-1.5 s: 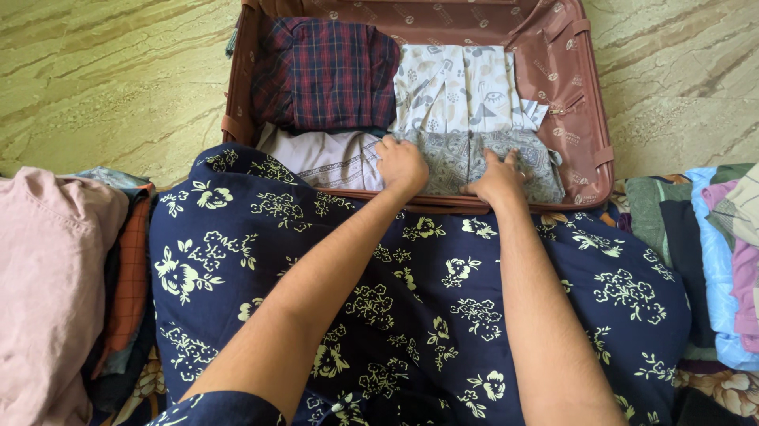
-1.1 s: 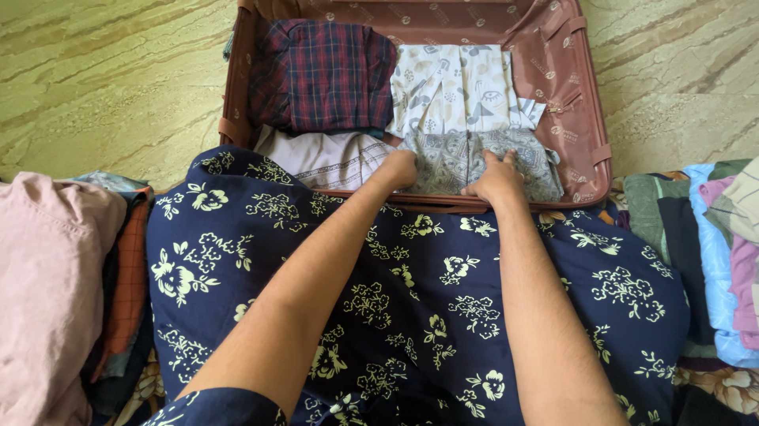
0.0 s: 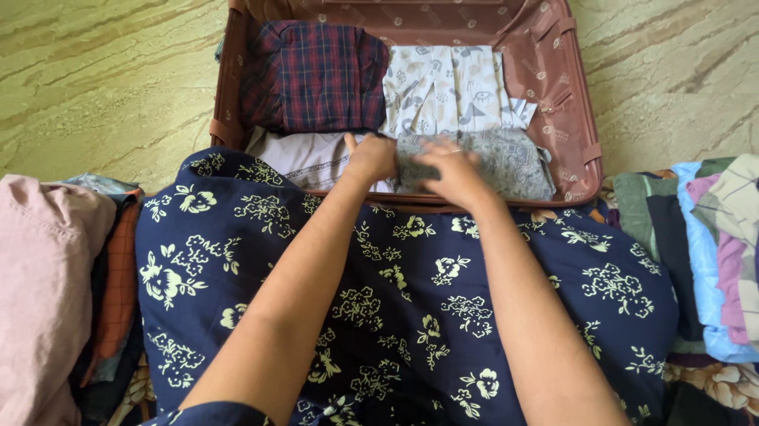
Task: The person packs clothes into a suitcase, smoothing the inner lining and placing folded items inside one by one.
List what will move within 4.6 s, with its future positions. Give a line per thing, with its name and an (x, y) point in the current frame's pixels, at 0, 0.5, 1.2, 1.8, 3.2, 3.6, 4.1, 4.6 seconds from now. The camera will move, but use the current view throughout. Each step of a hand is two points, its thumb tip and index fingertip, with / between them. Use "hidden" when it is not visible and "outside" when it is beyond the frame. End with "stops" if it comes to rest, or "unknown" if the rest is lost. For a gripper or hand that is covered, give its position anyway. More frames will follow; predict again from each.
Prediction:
left hand: (390, 168)/(388, 152) (399, 198)/(390, 160) (388, 190)/(398, 169) (415, 152)/(402, 129) (398, 187)/(399, 167) (390, 191)/(400, 155) (397, 189)/(391, 153) (408, 130)/(391, 138)
right hand: (423, 187)/(414, 159) (415, 202)/(401, 187) (408, 192)/(403, 184) (463, 121)/(472, 108) (421, 176)/(413, 168) (421, 186)/(397, 186) (411, 195)/(405, 187) (499, 110)/(500, 104)

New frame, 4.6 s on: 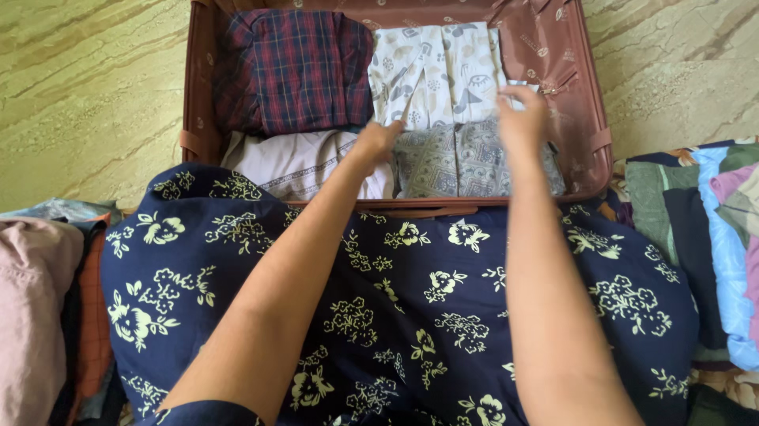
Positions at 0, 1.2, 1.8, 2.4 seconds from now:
left hand: (401, 126)/(384, 134) (422, 203)/(436, 140) (409, 157)/(389, 151) (394, 155)/(389, 148)
right hand: (498, 103)/(500, 96) (471, 202)/(474, 140) (533, 141)/(544, 143) (538, 142)/(545, 148)

